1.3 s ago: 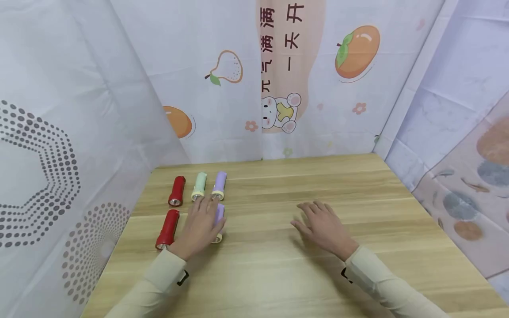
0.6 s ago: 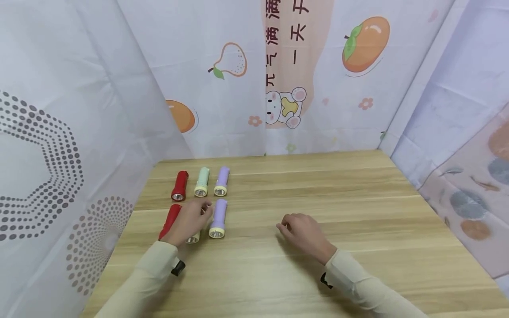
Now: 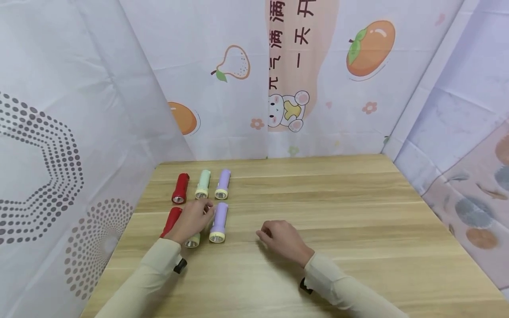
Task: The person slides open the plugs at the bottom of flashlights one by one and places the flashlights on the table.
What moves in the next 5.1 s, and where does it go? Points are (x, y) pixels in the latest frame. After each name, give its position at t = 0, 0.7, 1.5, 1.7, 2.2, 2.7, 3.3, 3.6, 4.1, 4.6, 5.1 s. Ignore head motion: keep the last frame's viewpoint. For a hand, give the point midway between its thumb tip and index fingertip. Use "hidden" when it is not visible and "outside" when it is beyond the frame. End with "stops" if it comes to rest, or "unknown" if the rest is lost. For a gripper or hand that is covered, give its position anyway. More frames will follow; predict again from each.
purple flashlight with yellow rim: (219, 223) (219, 223) (219, 223) (218, 222) (217, 222) (218, 221) (223, 218) (228, 218) (241, 218) (251, 219) (263, 220)
left hand: (210, 210) (212, 206) (214, 205) (214, 207) (216, 206) (216, 204) (218, 202) (223, 203) (235, 203) (245, 204) (257, 206)
right hand: (257, 238) (234, 238) (220, 238) (219, 237) (215, 238) (216, 239) (222, 234) (227, 235) (240, 234) (251, 235) (262, 237)

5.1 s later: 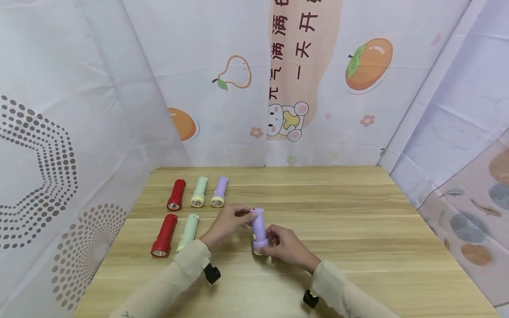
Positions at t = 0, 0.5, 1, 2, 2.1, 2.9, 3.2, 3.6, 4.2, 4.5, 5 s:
purple flashlight with yellow rim: (259, 231) (266, 231) (273, 234) (277, 239) stops
left hand: (254, 215) (263, 215) (270, 219) (277, 233) stops
right hand: (258, 248) (265, 248) (271, 250) stops

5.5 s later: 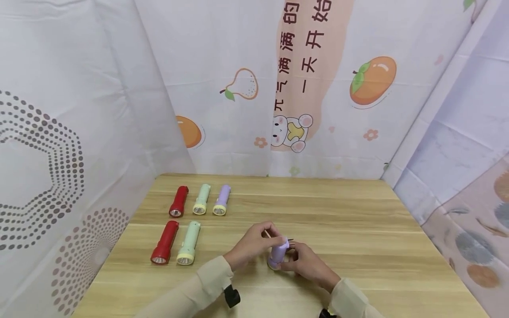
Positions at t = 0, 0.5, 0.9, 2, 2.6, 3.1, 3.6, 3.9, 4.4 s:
purple flashlight with yellow rim: (278, 254) (277, 253) (276, 251) (274, 246) (279, 238) (291, 230) (302, 228) (309, 227) (323, 225)
left hand: (281, 242) (279, 249) (275, 242) (271, 228) (276, 220) (287, 212) (297, 210) (306, 211) (321, 210)
right hand: (275, 260) (273, 262) (273, 265) (273, 264) (280, 257) (294, 248) (304, 245) (312, 244) (326, 242)

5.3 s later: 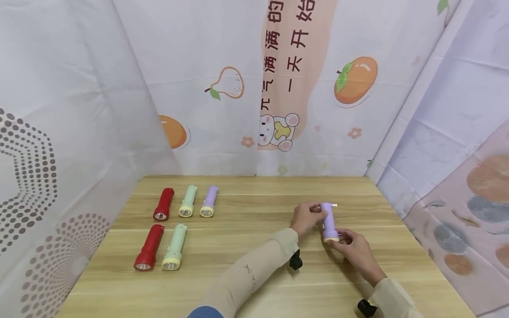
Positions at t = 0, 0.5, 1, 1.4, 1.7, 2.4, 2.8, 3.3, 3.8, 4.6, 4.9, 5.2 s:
purple flashlight with yellow rim: (328, 222) (335, 223) (338, 223) (339, 223) stops
left hand: (325, 211) (332, 213) (335, 216) (336, 216) (336, 217) (335, 222) (326, 223) (306, 223) (288, 234) (260, 260) (256, 261) (249, 255)
right hand: (331, 238) (338, 239) (342, 238) (343, 238) (343, 237) (348, 237) (352, 234) (341, 228) (306, 238) (282, 258) (276, 260) (265, 258)

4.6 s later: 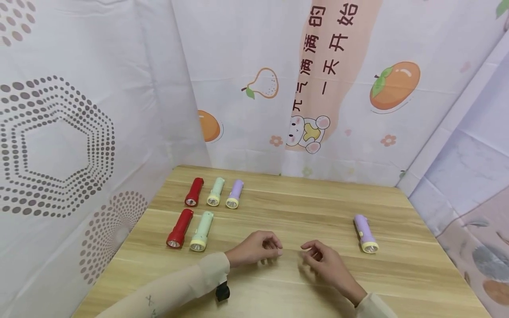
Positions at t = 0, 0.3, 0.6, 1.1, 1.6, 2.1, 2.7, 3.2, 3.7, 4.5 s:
left hand: (280, 254) (276, 254) (270, 247) (246, 217) (231, 199) (227, 189) (226, 185) (228, 183) (230, 183) (233, 189)
right hand: (301, 255) (295, 256) (285, 252) (274, 247) (263, 240) (252, 231) (241, 223) (239, 212) (235, 205) (230, 203)

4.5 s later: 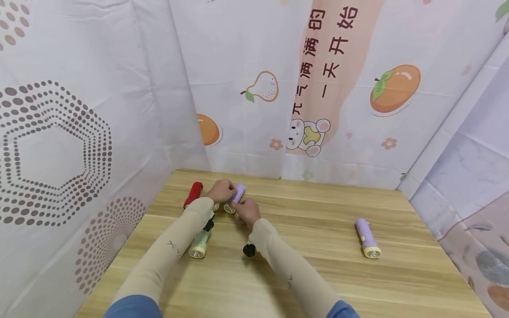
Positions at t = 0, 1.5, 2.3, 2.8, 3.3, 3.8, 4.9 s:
purple flashlight with yellow rim: (236, 197) (232, 196) (245, 206) (257, 218) (267, 232) (277, 244) (284, 254)
left hand: (232, 194) (230, 183) (242, 192) (252, 203) (266, 215) (274, 227) (284, 244)
right hand: (230, 208) (227, 211) (244, 224) (255, 235) (266, 249) (276, 261) (281, 269)

